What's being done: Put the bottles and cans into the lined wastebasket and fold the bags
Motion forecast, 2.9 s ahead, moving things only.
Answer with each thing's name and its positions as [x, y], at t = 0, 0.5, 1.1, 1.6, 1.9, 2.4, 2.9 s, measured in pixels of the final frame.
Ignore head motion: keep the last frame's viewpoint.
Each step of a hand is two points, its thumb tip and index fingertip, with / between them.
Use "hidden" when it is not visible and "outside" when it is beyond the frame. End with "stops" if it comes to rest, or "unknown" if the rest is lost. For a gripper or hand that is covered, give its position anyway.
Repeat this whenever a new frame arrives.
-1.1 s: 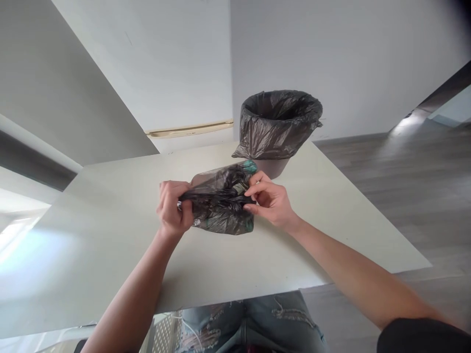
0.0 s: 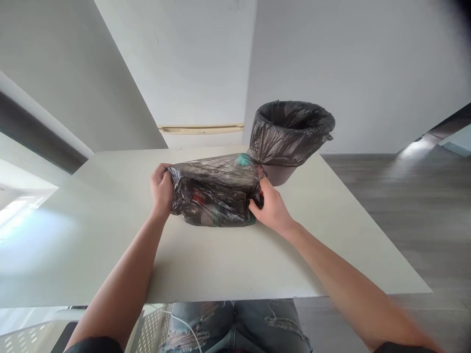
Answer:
black plastic bag: [215, 193] [221, 197] [215, 198] [215, 201] stops
clear bottle with teal cap: [230, 173] [230, 173] [250, 191] [248, 193] [247, 194] [249, 194] [378, 201]
left hand: [171, 174]/[176, 172] [189, 171]/[188, 177] [172, 164]/[173, 176] stops
right hand: [252, 200]/[250, 179] [252, 200]/[250, 175] [259, 187]/[261, 184] [255, 188]/[262, 182] [254, 192]/[256, 186] [252, 197]/[254, 186] outside/[431, 164]

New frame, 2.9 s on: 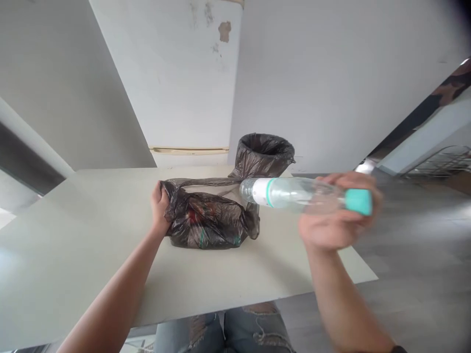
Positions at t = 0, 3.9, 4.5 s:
black plastic bag: [208, 218] [206, 226] [201, 230]
clear bottle with teal cap: [303, 195] [63, 209] [63, 209]
left hand: [169, 183]/[168, 194] [191, 261]/[184, 237] [180, 257]/[192, 244]
right hand: [348, 212]/[331, 179] [230, 259]/[233, 251] [201, 228]/[202, 224]

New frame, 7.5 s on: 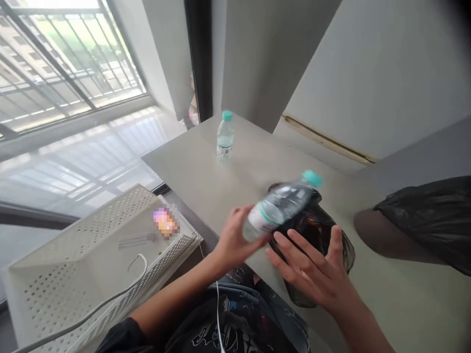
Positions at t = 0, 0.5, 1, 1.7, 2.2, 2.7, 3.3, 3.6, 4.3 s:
black plastic bag: [313, 230] [313, 230] [312, 240] [298, 229] [332, 268] [332, 268] [322, 247] [330, 249] [320, 240]
clear bottle with teal cap: [281, 206] [198, 160] [204, 152] stops
orange soda can: hidden hidden hidden [358, 248] [326, 238] [254, 161] stops
left hand: [266, 234]/[259, 208] [213, 175]/[199, 170] [253, 185]/[247, 172] [270, 198]/[283, 191] [329, 256]/[317, 218] [258, 168]/[251, 152] [303, 216]/[304, 210] [295, 188]/[286, 199] [294, 192]/[293, 194]
right hand: [283, 256]/[268, 251] [358, 270]/[355, 267] [330, 234]/[316, 227] [355, 260]/[353, 227] [330, 261]/[339, 236] [325, 261]/[314, 259] [322, 241]/[308, 229] [326, 234]/[317, 228] [335, 225]/[335, 217]

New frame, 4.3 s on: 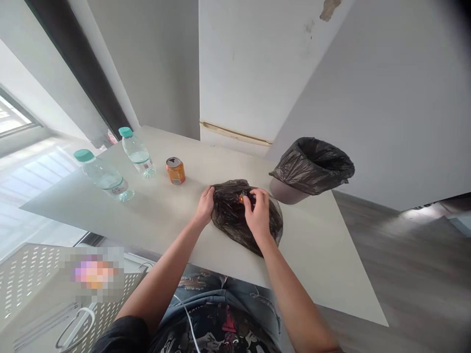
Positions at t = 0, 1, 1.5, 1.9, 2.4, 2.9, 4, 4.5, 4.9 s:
black plastic bag: [239, 216] [245, 207] [251, 208] [258, 210] [232, 220] [243, 239] [240, 230] [238, 221] [236, 224]
orange soda can: [244, 199] [255, 193] [278, 205] [223, 233] [157, 208] [152, 197] stops
left hand: [216, 186]/[219, 188] [225, 191]/[227, 193] unknown
right hand: [246, 199]/[247, 193] [247, 197]/[253, 189] [291, 205]/[293, 193] [223, 240]/[229, 217] [262, 217]/[255, 208] [269, 273]/[257, 256] [274, 257]/[271, 236] [254, 256]/[251, 230] [263, 252]/[258, 230]

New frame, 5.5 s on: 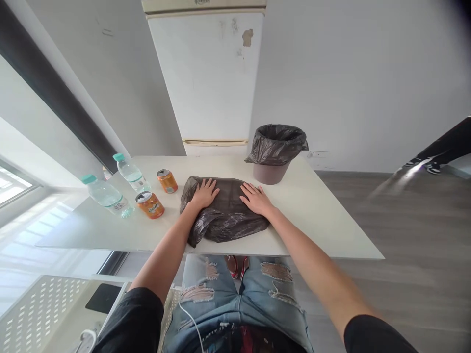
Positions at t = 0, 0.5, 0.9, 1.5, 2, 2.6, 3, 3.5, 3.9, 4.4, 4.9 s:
black plastic bag: [224, 209] [227, 215] [229, 209] [231, 201] [232, 221] [228, 225] [225, 218] [223, 212] stops
left hand: [218, 189]/[216, 181] [235, 225]/[236, 204] [235, 229]/[239, 210] [225, 240]/[231, 222] [196, 259]/[211, 254] [189, 258]/[206, 248] [186, 247]/[194, 241] [184, 200]/[187, 205] [201, 199]/[200, 191] [224, 215]/[225, 200] [220, 206]/[218, 193]
right hand: [241, 196]/[241, 187] [240, 205]/[235, 191] [249, 194]/[242, 189] [253, 203]/[247, 203] [255, 203]/[249, 203] [269, 250]/[254, 224] [264, 228]/[256, 232] [247, 201]/[246, 205] [248, 195]/[248, 188] [225, 213]/[221, 200] [241, 208]/[240, 197]

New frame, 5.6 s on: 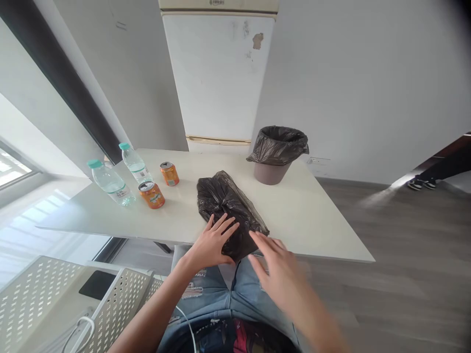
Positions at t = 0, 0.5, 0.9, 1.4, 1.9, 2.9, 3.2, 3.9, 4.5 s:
black plastic bag: [230, 211] [234, 228] [232, 240] [239, 211] [242, 205] [243, 210] [243, 209] [242, 210] [240, 211]
left hand: [233, 256]/[240, 224] [206, 248]/[228, 234] [204, 245]/[221, 230] [215, 207]/[215, 214] [226, 202]/[229, 201] [240, 205]/[243, 191] [238, 206]/[242, 194] [240, 204]/[243, 188] [231, 252]/[237, 229]
right hand: [253, 251]/[249, 227] [272, 244]/[243, 227] [251, 242]/[236, 238] [257, 208]/[256, 202] [254, 208]/[263, 198] [250, 199]/[249, 203] [236, 208]/[242, 195] [243, 211]/[247, 196] [245, 261]/[234, 239]

